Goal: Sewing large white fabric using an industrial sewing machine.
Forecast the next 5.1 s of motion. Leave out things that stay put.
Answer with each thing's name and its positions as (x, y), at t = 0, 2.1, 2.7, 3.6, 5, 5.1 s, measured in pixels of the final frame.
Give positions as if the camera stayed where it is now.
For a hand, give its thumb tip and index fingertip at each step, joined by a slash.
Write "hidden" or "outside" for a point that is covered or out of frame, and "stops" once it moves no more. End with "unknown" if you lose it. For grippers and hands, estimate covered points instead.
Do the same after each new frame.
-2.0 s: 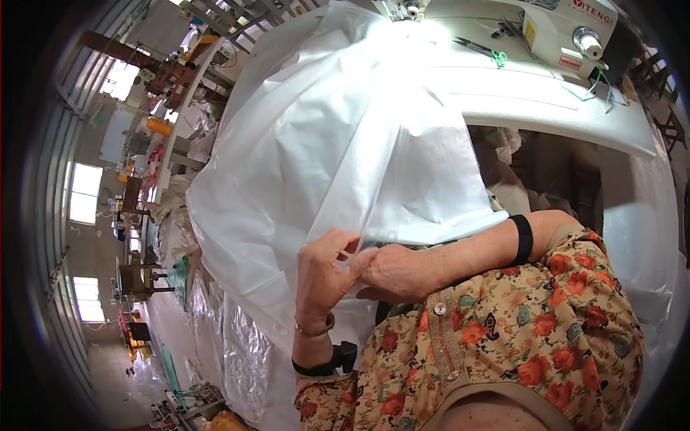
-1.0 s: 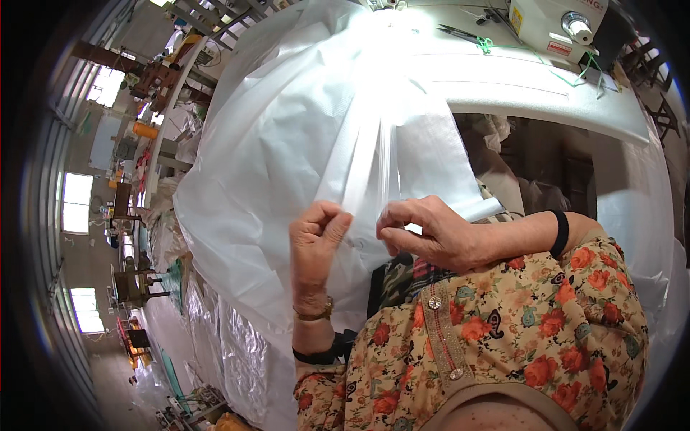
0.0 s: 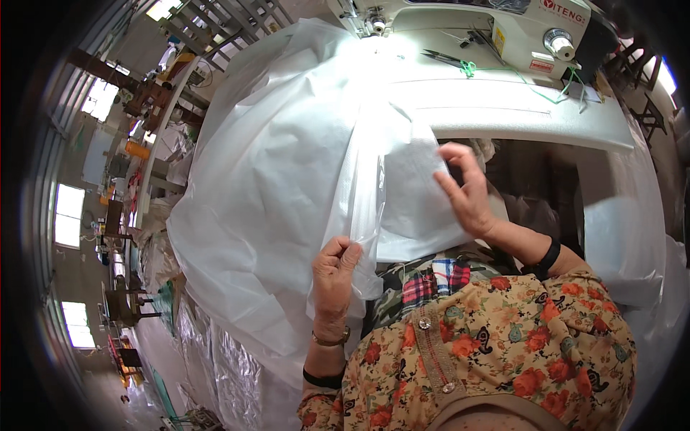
large white fabric: (307, 178) (275, 190) (271, 229) (276, 226) (279, 156) (278, 154)
left hand: (357, 245)/(359, 253) (353, 259)/(355, 257) (356, 253)/(354, 239) (343, 245)/(341, 237) (373, 189)/(365, 197) (373, 178)/(365, 184)
right hand: (437, 174)/(442, 152) (371, 243)/(367, 236) (359, 199)/(362, 191) (371, 164)/(371, 153) (373, 109)/(384, 78) (373, 109)/(383, 77)

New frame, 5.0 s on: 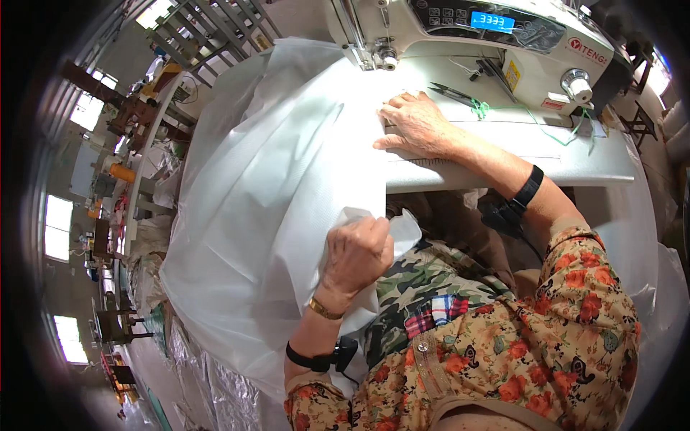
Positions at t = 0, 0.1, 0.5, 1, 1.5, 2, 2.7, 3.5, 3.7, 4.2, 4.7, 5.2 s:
large white fabric: (286, 199) (284, 198) (265, 190) (281, 208) (287, 206) (285, 219) (295, 213) (303, 206) (307, 204) (302, 205) (321, 193) (310, 194)
left hand: (382, 234)/(375, 243) (382, 223)/(375, 230) (376, 145)/(380, 141) (387, 268)/(357, 242) (333, 300)/(335, 290) (229, 324)/(234, 308) (244, 304)/(248, 292) (271, 303)/(280, 292) (268, 303)/(276, 291) (276, 296)/(280, 294) (370, 254)/(338, 239) (330, 227)/(327, 218)
right hand: (377, 149)/(386, 114) (377, 150)/(385, 114) (385, 136)/(379, 116) (386, 119)/(390, 113) (419, 178)/(423, 154) (405, 211)/(416, 220) (415, 169)/(417, 159) (415, 185)/(411, 178) (416, 180)/(418, 191) (441, 247)/(428, 260) (337, 307)/(334, 292) (360, 233)/(356, 229)

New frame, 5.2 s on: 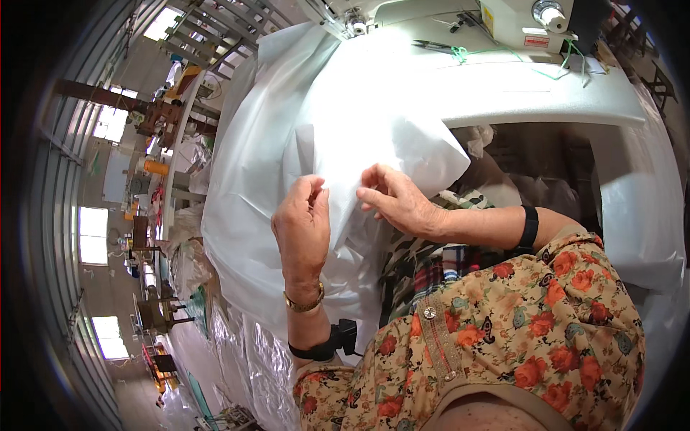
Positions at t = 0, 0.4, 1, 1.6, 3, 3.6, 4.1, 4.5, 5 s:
large white fabric: (302, 162) (301, 166) (295, 165) (291, 173) (300, 193) (302, 180) (302, 181) (310, 167) (298, 184)
left hand: (323, 192)/(320, 183) (351, 198)/(334, 193) (330, 179)/(329, 181) (331, 178)/(335, 176) (375, 194)/(379, 194) (362, 184)/(373, 182) (357, 184)/(361, 188) (348, 184)/(349, 184) (370, 183)/(373, 181)
right hand: (357, 196)/(356, 194) (342, 233)/(340, 233) (395, 144)/(371, 131) (397, 163)/(398, 162) (371, 256)/(386, 248) (380, 267)/(390, 259) (384, 170)/(391, 186) (350, 183)/(356, 183) (423, 186)/(440, 147)

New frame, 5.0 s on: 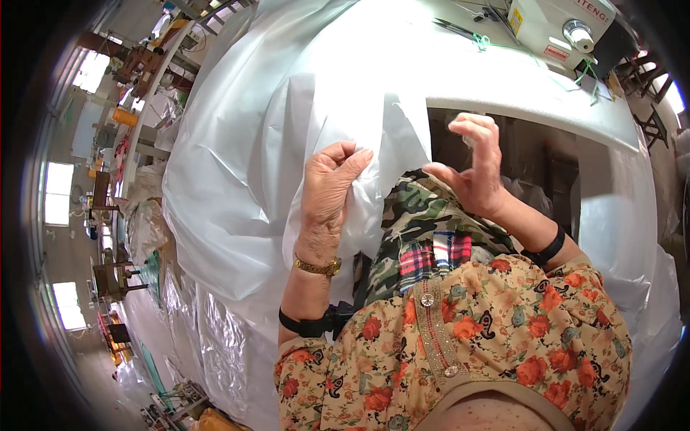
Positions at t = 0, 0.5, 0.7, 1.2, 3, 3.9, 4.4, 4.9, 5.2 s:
large white fabric: (286, 140) (276, 160) (276, 164) (272, 164) (270, 172) (265, 175) (281, 140) (285, 104) (279, 102)
left hand: (368, 152)/(371, 150) (373, 151)/(377, 142) (373, 152)/(378, 138) (357, 130)/(362, 138) (379, 168)/(354, 142) (364, 159)/(361, 142) (378, 164)/(384, 155) (381, 154)/(384, 153) (379, 117)/(373, 122)
right hand: (426, 164)/(454, 126) (389, 146)/(379, 135) (386, 149)/(375, 139) (377, 162)/(363, 147) (380, 159)/(379, 152) (372, 122)/(372, 105) (382, 70)/(377, 39) (386, 68)/(401, 45) (384, 63)/(396, 35)

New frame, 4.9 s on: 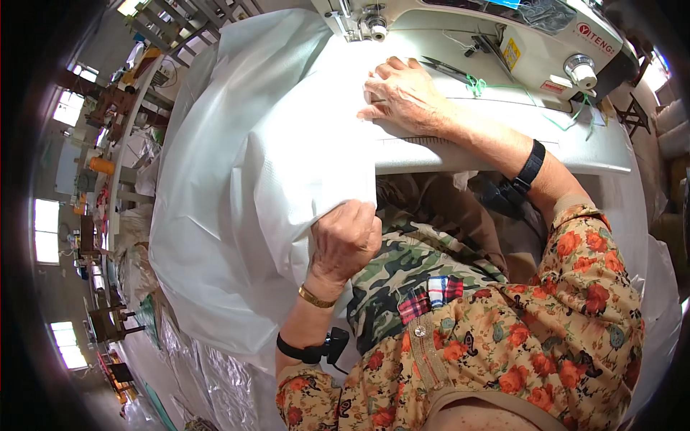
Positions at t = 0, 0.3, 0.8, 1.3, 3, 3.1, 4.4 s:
large white fabric: (264, 172) (258, 170) (243, 173) (246, 177) (229, 185) (228, 174) (271, 199)
left hand: (365, 217)/(368, 217) (359, 179)/(354, 186) (359, 107)/(356, 110) (351, 135)/(345, 138) (318, 90)/(319, 81) (302, 84)/(304, 75) (197, 279)/(194, 276)
right hand: (362, 121)/(375, 91) (359, 115)/(369, 80) (367, 101)/(369, 88) (368, 91)/(365, 92) (379, 96)/(371, 87) (386, 95)/(378, 86) (400, 102)/(395, 93)

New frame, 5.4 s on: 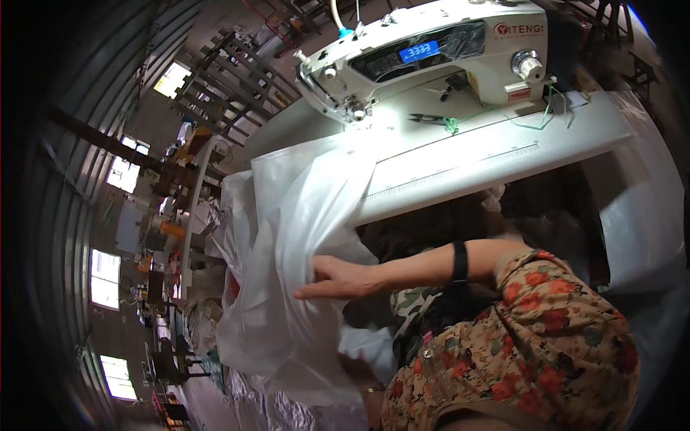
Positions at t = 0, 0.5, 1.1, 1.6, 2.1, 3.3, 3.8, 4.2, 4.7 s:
large white fabric: (296, 248) (269, 260) (290, 253) (326, 262) (335, 250) (341, 277) (339, 269) (336, 274) (339, 275)
left hand: (351, 350)/(333, 348) (263, 384)/(247, 389) (172, 361)/(152, 358) (342, 299)/(343, 292) (363, 277)/(338, 263) (283, 361)/(272, 342) (272, 363)/(257, 344) (253, 322)/(244, 310) (377, 349)/(380, 346)
right hand: (298, 296)/(292, 282) (348, 264)/(346, 239) (400, 352)/(399, 351) (409, 290)/(417, 299) (467, 246)/(476, 238) (368, 300)/(371, 301) (357, 288)/(357, 278) (379, 357)/(376, 363) (371, 251)/(359, 252)

